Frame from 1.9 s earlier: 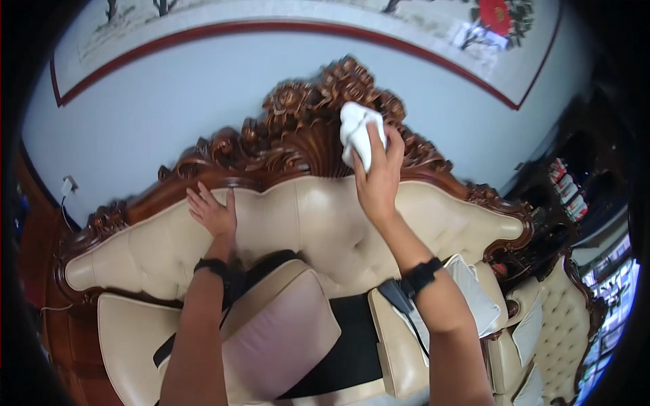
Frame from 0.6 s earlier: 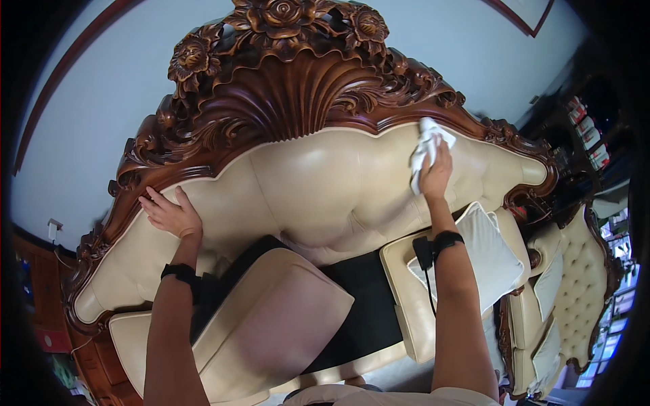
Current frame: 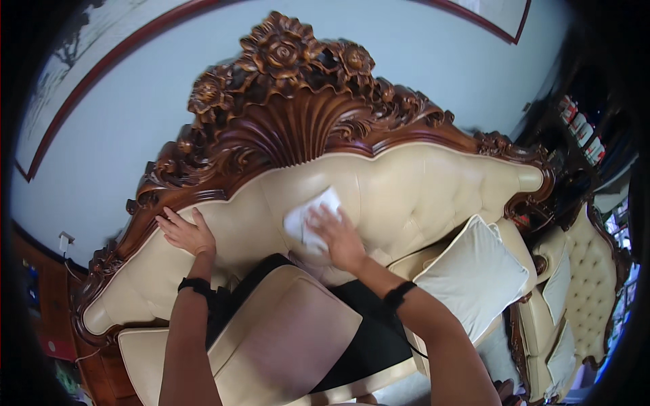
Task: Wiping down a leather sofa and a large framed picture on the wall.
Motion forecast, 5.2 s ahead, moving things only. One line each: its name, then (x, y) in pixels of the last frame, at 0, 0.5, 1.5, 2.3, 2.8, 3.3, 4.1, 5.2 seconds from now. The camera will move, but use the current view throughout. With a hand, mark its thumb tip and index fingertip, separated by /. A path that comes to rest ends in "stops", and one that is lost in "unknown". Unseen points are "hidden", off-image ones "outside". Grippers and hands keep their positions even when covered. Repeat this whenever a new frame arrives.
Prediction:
white cleaning cloth: (309, 217) (285, 26) (190, 96) (314, 246) (385, 168) (451, 156) (402, 237) (526, 290)
left hand: (193, 207)/(163, 207) (226, 227)/(178, 204) (239, 226)/(188, 204) (231, 223)/(182, 200) (284, 234)/(303, 186) (284, 230)/(299, 184) (275, 222)/(291, 175) (371, 338)/(367, 319)
right hand: (320, 247)/(309, 223) (286, 43)/(292, 5) (213, 73)/(213, 60) (337, 246)/(322, 235) (388, 182)/(390, 159) (428, 155)/(433, 141) (382, 240)/(383, 227) (523, 300)/(531, 289)

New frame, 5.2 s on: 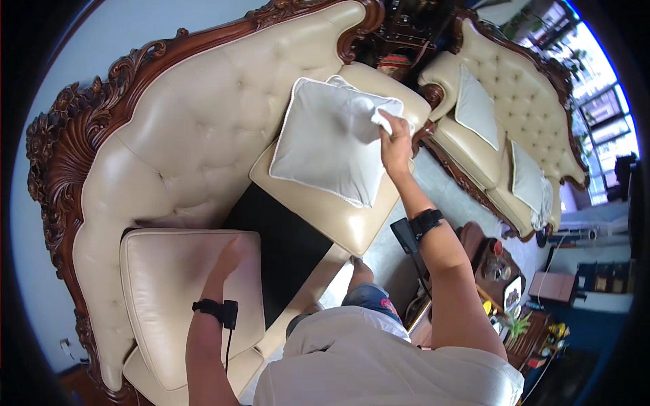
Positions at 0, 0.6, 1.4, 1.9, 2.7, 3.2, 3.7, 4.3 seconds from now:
white cleaning cloth: (374, 118) (377, 191) (384, 23) (240, 240) (285, 395) (286, 388) (302, 374) (287, 304)
plain white throw pillow: (330, 142) (340, 127) (289, 167) outside outside outside outside outside
left hand: (247, 250)/(238, 234) (310, 182)/(311, 190) (258, 193)/(259, 192) outside/(229, 393) outside outside (414, 401)/(415, 399) (304, 405)/(304, 399)
right hand: (380, 131)/(380, 114) (393, 201)/(384, 200) (406, 34)/(405, 19) (265, 242)/(251, 255) (282, 381)/(290, 390) (272, 375)/(281, 384) (286, 372)/(290, 382) (289, 293)/(280, 302)

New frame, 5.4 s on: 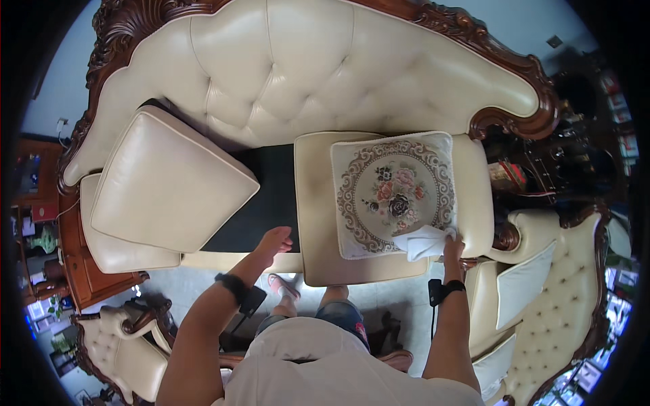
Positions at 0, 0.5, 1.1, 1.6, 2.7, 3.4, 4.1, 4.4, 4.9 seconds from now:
white cleaning cloth: (424, 243) (424, 243) (345, 235) (233, 274) (201, 301) (175, 293) (188, 294) (185, 295) (186, 322)
floral embroidered throw pillow: (394, 195) (394, 192) (310, 164) (209, 272) (127, 336) outside outside outside outside
left hand: (287, 228)/(290, 231) (333, 217)/(335, 222) (289, 199)/(280, 182) (205, 260)/(200, 245) (124, 382)/(123, 370) outside outside outside outside
right hand: (446, 234)/(455, 232) (443, 230)/(444, 227) (349, 218)/(352, 211) (224, 258)/(213, 252) (185, 297)/(181, 289) (165, 291)/(165, 284) (177, 291)/(178, 282) (175, 293)/(175, 285) (177, 320)/(176, 313)

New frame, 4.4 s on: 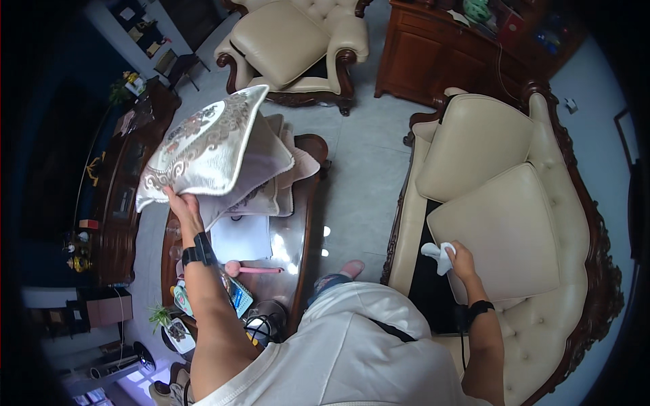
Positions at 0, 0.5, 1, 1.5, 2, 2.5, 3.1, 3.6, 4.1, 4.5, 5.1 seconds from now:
white cleaning cloth: (439, 256) (415, 245) (400, 228) (417, 240) (396, 212) (344, 218) (411, 221) (459, 289) (441, 371) outside outside
floral embroidered throw pillow: (201, 147) (212, 163) (218, 167) (221, 165) (194, 137) (221, 156) (225, 152) (232, 129) hidden hidden hidden
left hand: (163, 186)/(171, 175) (192, 195)/(199, 191) (226, 178)/(197, 167) (211, 164)/(208, 170) (158, 140)/(155, 147) (230, 160)/(210, 147) (226, 145)/(211, 131) (259, 118)/(246, 113) (455, 219)/(474, 213) (526, 325)/(539, 330) (541, 359)/(551, 364)
right hand: (446, 247)/(450, 247) (423, 237)/(427, 236) (406, 224)/(410, 221) (424, 235)/(427, 234) (404, 205)/(408, 203) (351, 209)/(355, 205) (422, 216)/(426, 217) (473, 285)/(473, 285) (448, 375)/(447, 377) outside outside

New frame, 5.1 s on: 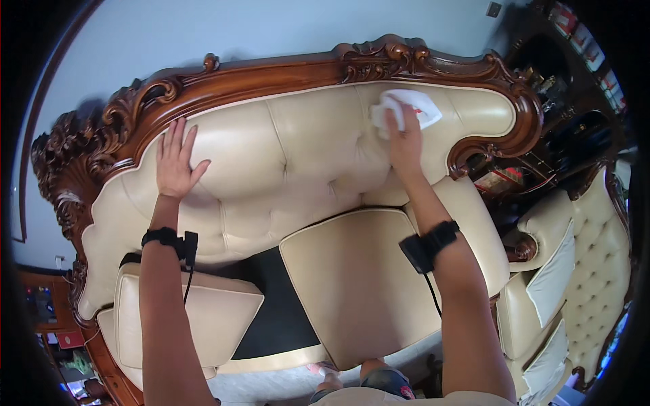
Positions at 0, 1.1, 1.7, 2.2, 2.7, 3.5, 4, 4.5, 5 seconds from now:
white cleaning cloth: (405, 112) (380, 270) (317, 243) (428, 263) (457, 315) (397, 317) (353, 314) (364, 304) (226, 364)
cream leather seat cushion: (366, 286) (366, 286) (354, 289) (354, 286) (358, 292) (326, 293) (297, 288) (279, 362) (293, 364)
left hand: (206, 160)/(194, 125) (205, 169)/(190, 149) (300, 300)/(293, 294) (281, 240)/(285, 242) (272, 234)/(280, 235) (197, 277)/(203, 268) (186, 331)/(163, 301) (228, 377)/(203, 342) (217, 367)/(208, 341)
right hand: (388, 116)/(391, 101) (375, 304)/(366, 295) (320, 274)/(313, 259) (420, 275)/(426, 265) (449, 320)/(455, 315) (418, 337)/(412, 333) (360, 306)/(352, 307) (336, 334)/(345, 305) (234, 389)/(212, 377)

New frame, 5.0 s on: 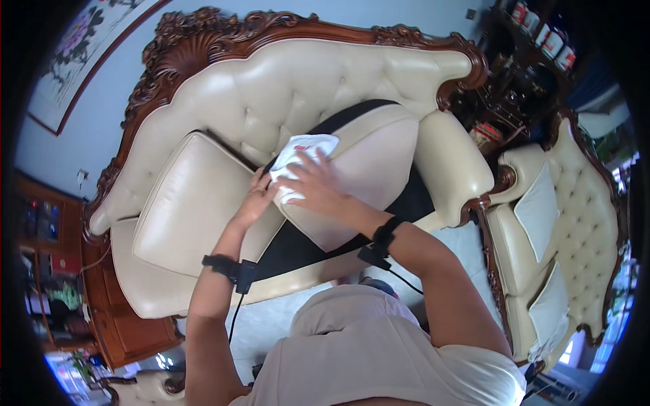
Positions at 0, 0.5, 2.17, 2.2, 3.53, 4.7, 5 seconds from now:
white cleaning cloth: (302, 159) (426, 137) (385, 227) (396, 218) (420, 135) (388, 195) (316, 263)
cream leather seat cushion: (350, 173) (358, 185) (345, 183) (344, 180) (380, 182) (395, 180) (402, 174)
left hand: (279, 185)/(274, 171) (312, 210)/(296, 184) (313, 154)/(318, 135) (309, 150)/(313, 132) (299, 175)/(304, 147) (281, 233)/(269, 198) (287, 215)/(278, 181)
right hand: (291, 204)/(280, 179) (420, 131)/(423, 127) (382, 231)/(384, 229) (384, 218)/(387, 215) (393, 156)/(402, 148) (370, 200)/(372, 200) (312, 253)/(306, 255)

